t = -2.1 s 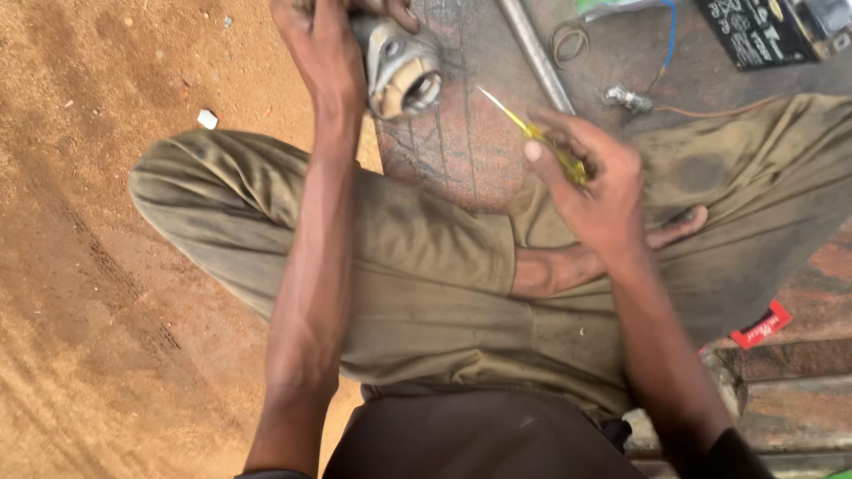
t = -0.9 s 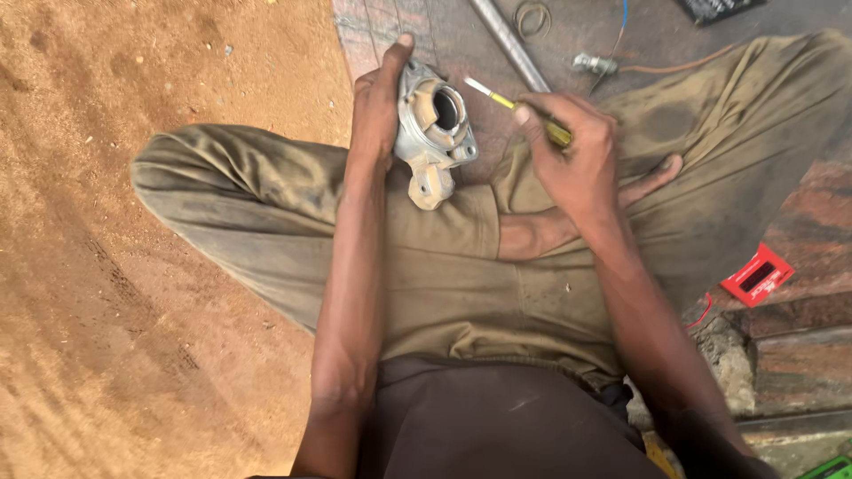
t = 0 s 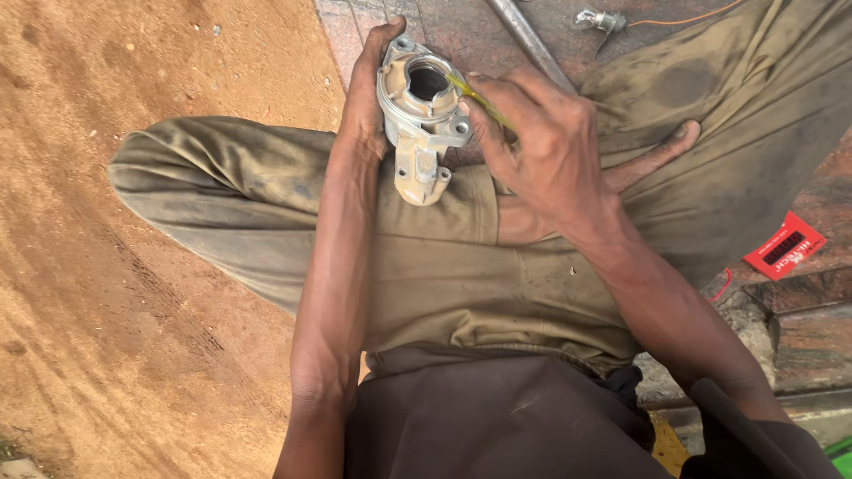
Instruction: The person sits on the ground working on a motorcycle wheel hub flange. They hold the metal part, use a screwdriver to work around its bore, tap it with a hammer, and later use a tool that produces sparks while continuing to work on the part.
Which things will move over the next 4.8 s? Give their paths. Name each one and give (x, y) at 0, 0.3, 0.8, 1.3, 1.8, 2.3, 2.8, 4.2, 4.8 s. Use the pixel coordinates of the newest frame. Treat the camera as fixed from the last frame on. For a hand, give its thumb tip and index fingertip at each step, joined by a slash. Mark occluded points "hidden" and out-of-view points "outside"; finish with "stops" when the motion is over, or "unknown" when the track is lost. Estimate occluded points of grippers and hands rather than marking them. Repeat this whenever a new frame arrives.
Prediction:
silver metal flanged housing: (423, 112) (429, 115) (420, 127) (412, 161) (418, 186) (425, 147) (424, 163) (370, 184) (389, 176)
yellow screwdriver: (477, 98) (468, 101) (475, 106) (453, 134) (436, 170) (456, 136) (517, 213) (402, 269) (432, 284)
left hand: (392, 25)/(428, 50) (399, 22)/(428, 50) (414, 30)/(450, 76) (437, 64)/(444, 106) (447, 94)/(466, 115) (439, 53)/(447, 93) (426, 75)/(456, 114) (329, 94)/(383, 149) (358, 110)/(410, 139)
right hand: (472, 113)/(475, 85) (474, 126)/(474, 96) (485, 124)/(475, 97) (499, 133)/(450, 127) (498, 151)/(445, 158) (499, 152)/(476, 131) (507, 223)/(507, 191) (418, 288)/(407, 259) (417, 275)/(406, 247)

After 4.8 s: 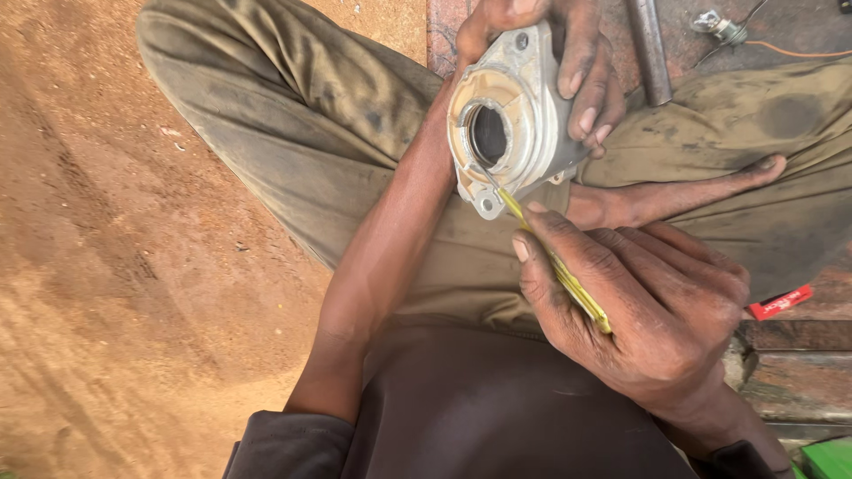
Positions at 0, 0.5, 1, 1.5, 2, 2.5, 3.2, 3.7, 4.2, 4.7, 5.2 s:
silver metal flanged housing: (509, 122) (523, 131) (554, 114) (550, 121) (546, 141) (544, 143) (534, 50) outside outside outside outside
yellow screwdriver: (546, 255) (551, 229) (631, 184) (546, 232) (645, 215) (645, 204) (640, 92) (573, 67) stops
steel-handled hammer: (646, 37) (646, 37) (646, 37) (646, 37) (646, 37) (646, 37) (646, 37) (646, 37) outside outside outside
left hand: (504, 32)/(555, 86) (550, 52)/(597, 93) (618, 11)/(611, 39) (627, 33)/(611, 58) (631, 61)/(601, 85) (630, 67)/(608, 87) outside outside outside outside outside
right hand: (533, 241)/(542, 207) (540, 207)/(548, 178) (625, 180)/(627, 169) (530, 241)/(528, 224) (626, 217)/(637, 190) (629, 208)/(637, 183) (636, 108)/(644, 80) (599, 81)/(636, 25) (616, 30)/outside (659, 68)/(616, 67) (602, 67)/(576, 76)

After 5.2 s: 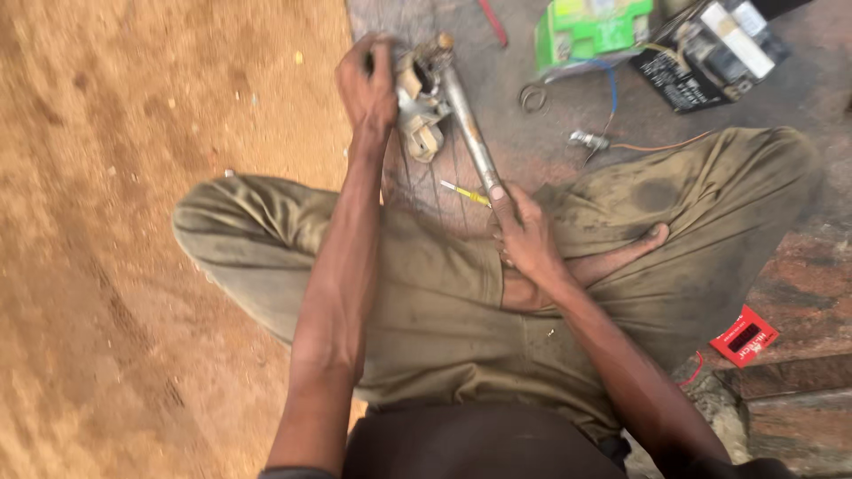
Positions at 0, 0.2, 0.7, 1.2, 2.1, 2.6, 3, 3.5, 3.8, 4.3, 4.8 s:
silver metal flanged housing: (421, 106) (421, 96) (419, 97) (411, 91) (403, 74) (405, 75) (398, 78) (406, 77) (404, 81) (395, 67) (390, 86)
yellow screwdriver: (470, 196) (470, 196) (470, 196) (470, 196) (470, 196) (470, 196) (470, 196) (470, 196) (470, 196) (470, 196) (475, 167)
steel-handled hammer: (466, 120) (516, 110) (492, 110) (468, 123) (487, 91) (495, 89) (474, 71) (483, 63) (529, 40) (619, 78) (706, 117)
left hand: (381, 42)/(381, 38) (375, 35)/(377, 42) (370, 31)/(373, 37) (359, 27)/(368, 42) outside/(356, 17) (352, 3)/(354, 15) (341, 1)/(362, 31) (355, 21)/(359, 19) outside (361, 4)/(352, 7) (360, 18)/(358, 7)
right hand: (507, 184)/(496, 191) (527, 184)/(510, 188) (497, 184)/(486, 184) (499, 193)/(494, 186) (505, 175)/(500, 172) (515, 173)/(507, 179) (499, 167)/(485, 172) (486, 184)/(482, 180) (492, 158)/(502, 148) (514, 128)/(532, 98) (469, 170)/(460, 161)

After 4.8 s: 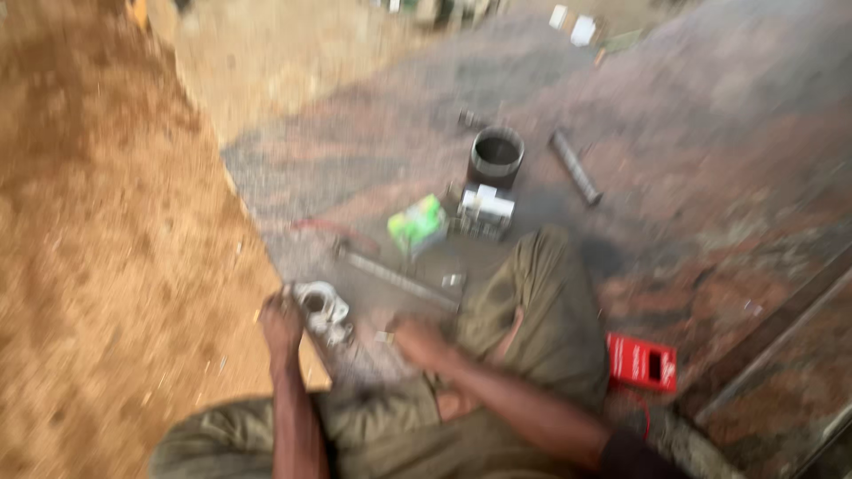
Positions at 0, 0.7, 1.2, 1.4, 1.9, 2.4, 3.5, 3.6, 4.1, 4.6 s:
silver metal flanged housing: (321, 311) (341, 317) (353, 309) (356, 304) (348, 288) (348, 284) (353, 310) (355, 313) (358, 303) (367, 308)
yellow screwdriver: (389, 337) (400, 309) (398, 306) (392, 299) (386, 286) (387, 277) (383, 292) (382, 293) (405, 293) (397, 295)
left hand: (288, 281)/(287, 275) (363, 328)/(322, 285) (365, 303)/(346, 276) (364, 284)/(355, 266) (367, 267)/(362, 256) (346, 257)/(313, 243) (341, 276)/(330, 270) (341, 277)/(333, 272) (375, 322)/(341, 266) (381, 332)/(357, 277)
right hand: (400, 344)/(391, 340) (415, 332)/(396, 312) (390, 309)/(394, 297) (384, 297)/(389, 284) (378, 288)/(380, 276) (386, 279)/(386, 269) (382, 294)/(384, 290) (380, 295)/(387, 294) (391, 292)/(397, 278) (402, 303)/(399, 287)

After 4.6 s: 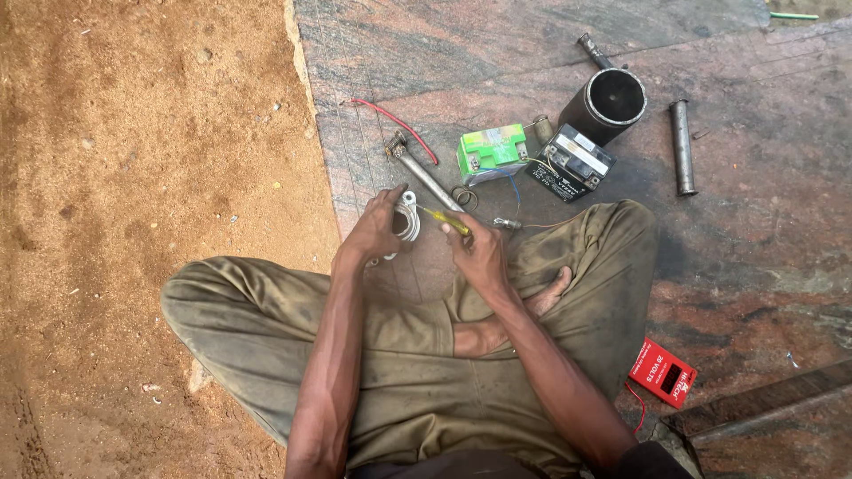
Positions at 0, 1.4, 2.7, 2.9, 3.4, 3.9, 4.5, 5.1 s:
yellow screwdriver: (446, 220) (437, 225) (419, 237) stops
test bulb with wires: (507, 224) (507, 224) (501, 227) (512, 226) (537, 215) (535, 218) (521, 220) (528, 219)
left hand: (409, 250)/(402, 184) (409, 232)/(399, 172) (414, 222)/(403, 179) stops
right hand: (445, 229)/(447, 212) (440, 245)/(439, 228) (544, 236)/(548, 224) (553, 222)/(557, 214) (594, 194)/(623, 188) (599, 196)/(603, 189) (592, 204)/(608, 196) (591, 204)/(600, 199)

